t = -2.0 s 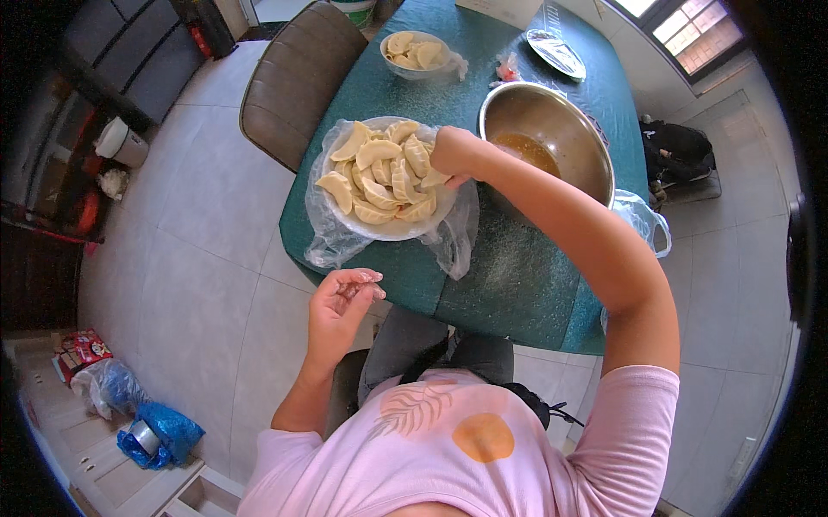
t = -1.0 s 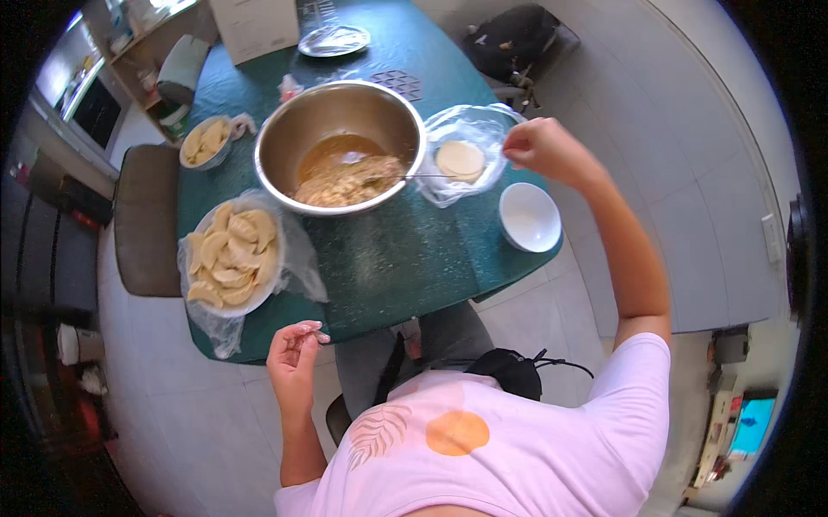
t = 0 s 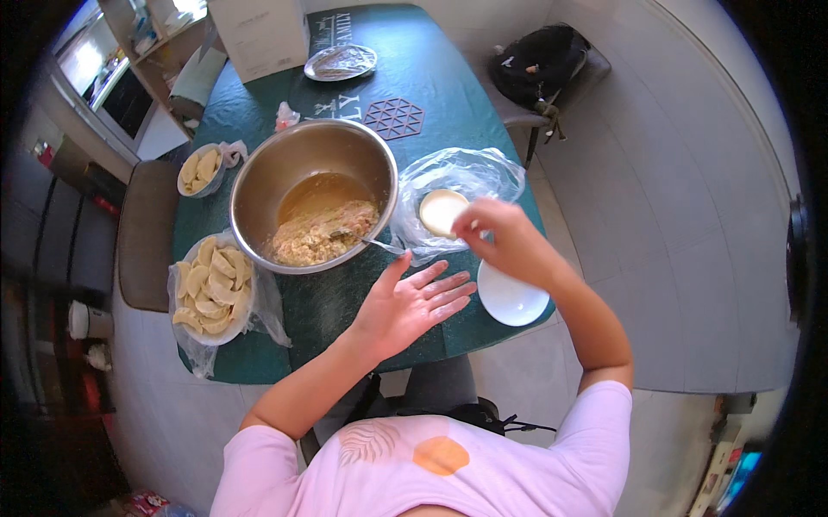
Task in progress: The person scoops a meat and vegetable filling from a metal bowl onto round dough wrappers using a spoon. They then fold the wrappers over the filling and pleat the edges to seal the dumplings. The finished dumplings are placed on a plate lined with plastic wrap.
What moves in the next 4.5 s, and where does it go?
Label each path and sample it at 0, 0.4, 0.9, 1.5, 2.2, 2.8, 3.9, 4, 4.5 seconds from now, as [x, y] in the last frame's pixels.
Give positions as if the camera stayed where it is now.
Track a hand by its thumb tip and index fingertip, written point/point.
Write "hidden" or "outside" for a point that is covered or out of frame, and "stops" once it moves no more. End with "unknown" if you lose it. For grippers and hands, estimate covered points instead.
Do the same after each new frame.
metal spoon: [370, 240] [364, 239] [309, 199] [329, 224] [363, 222] [378, 191] [325, 229] [325, 230] [330, 204]
round dough wrapper with filling (dumpling): [448, 215] [407, 300] [356, 319] [341, 319] [321, 303] [309, 294] [325, 244] [325, 244] [264, 232]
left hand: [412, 256]/[449, 264] [398, 293]/[410, 287] [342, 311]/[353, 303] [332, 310]/[337, 302] [299, 295]/[303, 283] [280, 275]/[302, 261] [280, 225]/[312, 212] [280, 225]/[312, 212] [219, 219]/[248, 207]
right hand: [464, 241]/[459, 231] [405, 263]/[381, 244] [345, 210]/[327, 205] [391, 242]/[368, 230] [404, 197]/[397, 206] [436, 154]/[420, 164] [414, 268]/[389, 253] [413, 263]/[390, 249] [377, 213]/[360, 209]

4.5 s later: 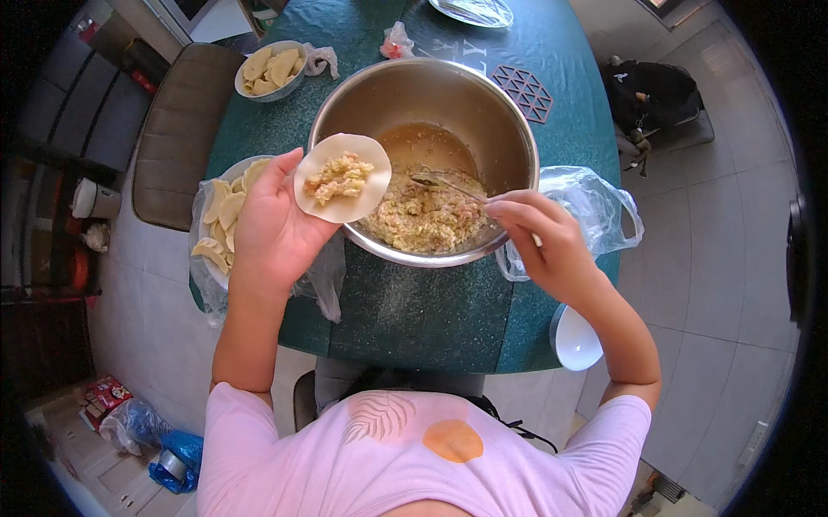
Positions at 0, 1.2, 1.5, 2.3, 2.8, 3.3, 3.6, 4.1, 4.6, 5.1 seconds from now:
metal spoon: [466, 193] [463, 244] [493, 211] [465, 229] [492, 230] [475, 259] [500, 223] [491, 253] stops
round dough wrapper with filling (dumpling): [343, 178] [333, 184] [348, 186] [403, 208] [408, 212] [418, 213] [409, 205] [377, 243] [547, 369] [568, 411]
left hand: [292, 151]/[336, 144] [286, 160]/[329, 150] [300, 158]/[345, 153] [362, 215]/[412, 170] [365, 207]/[420, 176] [378, 166]/[427, 171] [359, 153]/[417, 165] [308, 197]/[379, 188] [511, 396]/[564, 337] [544, 425]/[582, 386]
right hand: [511, 222]/[496, 211] [520, 267]/[507, 255] [548, 189]/[531, 194] [520, 307]/[514, 287] [554, 320]/[551, 300] [548, 325]/[541, 309] [570, 300]/[566, 285] [559, 285]/[557, 267] [578, 338]/[571, 328] [604, 388]/[589, 388]

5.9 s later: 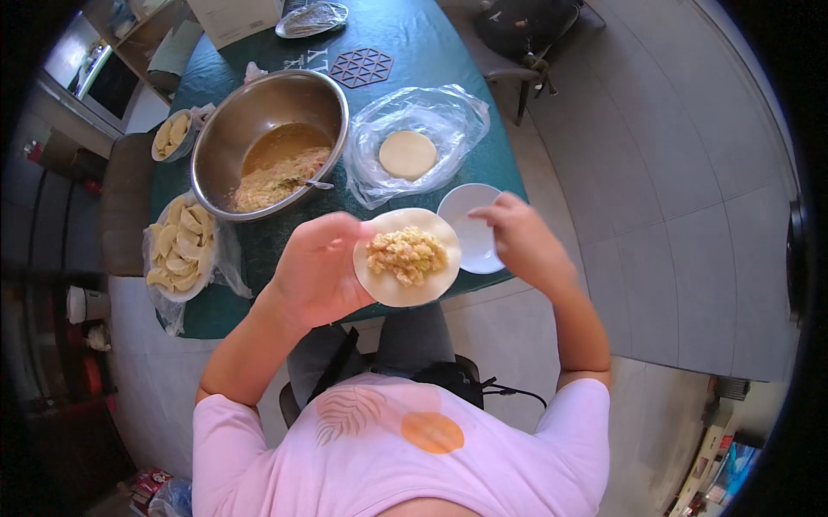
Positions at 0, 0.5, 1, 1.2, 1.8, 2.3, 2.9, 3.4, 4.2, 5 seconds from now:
round dough wrapper with filling (dumpling): [406, 257] [432, 291] [400, 259] [396, 266] [395, 293] [393, 288] [391, 289] [383, 283] [380, 291] [376, 294]
left hand: [360, 223]/[422, 228] [373, 189]/[462, 259] [336, 179]/[423, 219] [349, 206]/[419, 231] [399, 278]/[413, 264] [405, 268]/[409, 259] [417, 277]/[416, 272] [398, 270]/[402, 262] [398, 293]/[403, 271] [395, 293]/[400, 269]
right hand: [497, 230]/[471, 221] [495, 241]/[432, 248] [490, 266]/[457, 262] [462, 280]/[449, 266] [448, 285]/[445, 273] [437, 287]/[441, 270] [429, 286]/[433, 272] [431, 286]/[432, 264] [427, 290]/[426, 276] [424, 293]/[417, 276]

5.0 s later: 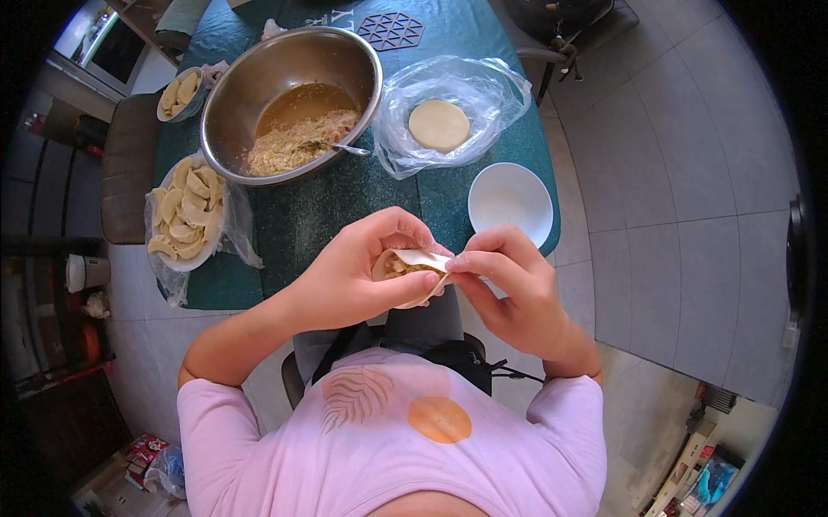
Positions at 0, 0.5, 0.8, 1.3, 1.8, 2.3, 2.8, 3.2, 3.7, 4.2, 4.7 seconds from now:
round dough wrapper with filling (dumpling): [410, 275] [409, 277] [410, 275] [409, 273] [411, 272] [412, 270] [420, 273] [421, 273] [426, 273] stops

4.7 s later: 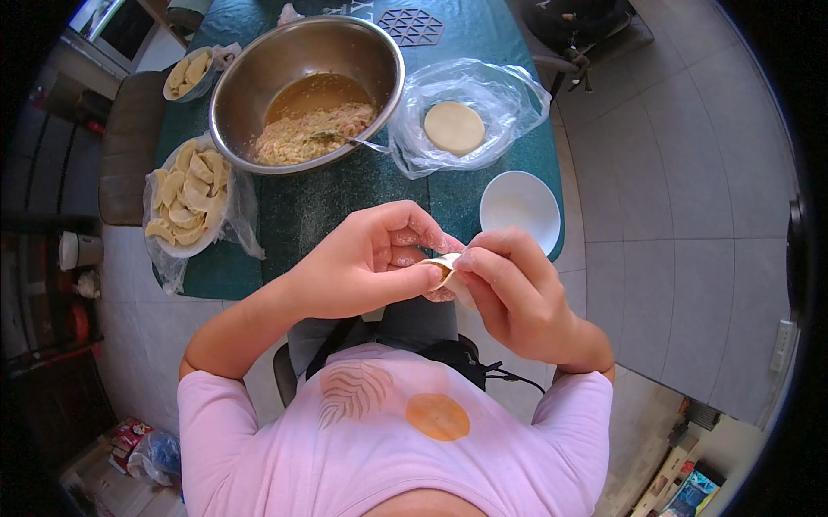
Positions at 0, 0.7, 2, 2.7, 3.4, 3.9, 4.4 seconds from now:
round dough wrapper with filling (dumpling): [445, 274] [443, 265] [422, 252] [417, 256] [417, 255] [420, 268] [350, 264]
left hand: [434, 276]/[441, 252] [428, 267]/[441, 221] [418, 266]/[404, 224] [409, 275]/[410, 236] [406, 267]/[402, 228] [411, 269]/[417, 237] [357, 291]/[352, 232]
right hand: [463, 282]/[462, 258] [468, 267]/[471, 248] [438, 252]/[447, 232] [436, 263]/[439, 241] [448, 255]/[448, 223] [428, 270]/[446, 244] [393, 286]/[373, 228]

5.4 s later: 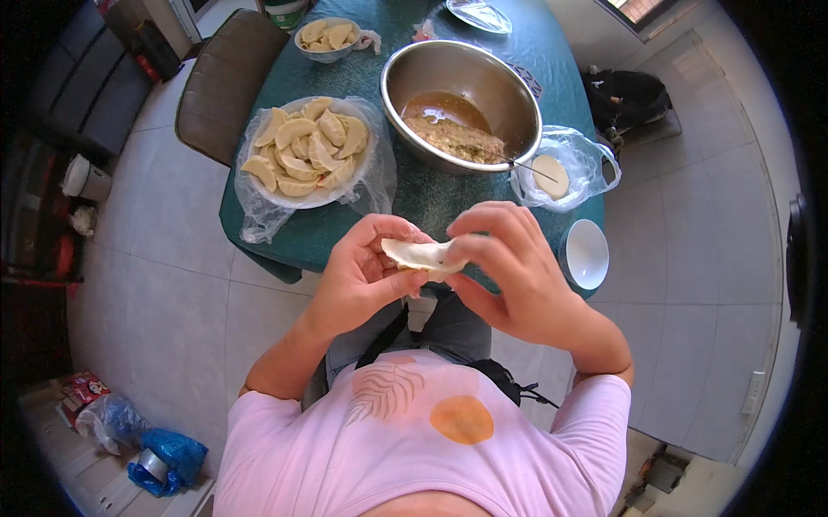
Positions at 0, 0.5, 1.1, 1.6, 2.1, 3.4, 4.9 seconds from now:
round dough wrapper with filling (dumpling): [422, 256] [403, 240] [305, 29] [317, 27] [322, 31] hidden hidden
left hand: [419, 277]/[413, 234] [379, 208]/[422, 219] [312, 30]/[304, 22] [316, 33]/[315, 23] [317, 30]/[317, 23] [545, 203]/[558, 205] [542, 154]/[538, 154]
right hand: [461, 272]/[456, 242] [454, 254]/[434, 251] [478, 286]/[464, 287] [480, 270]/[468, 272] [488, 269]/[478, 271] [559, 181]/[555, 178] [549, 169]/[545, 177]

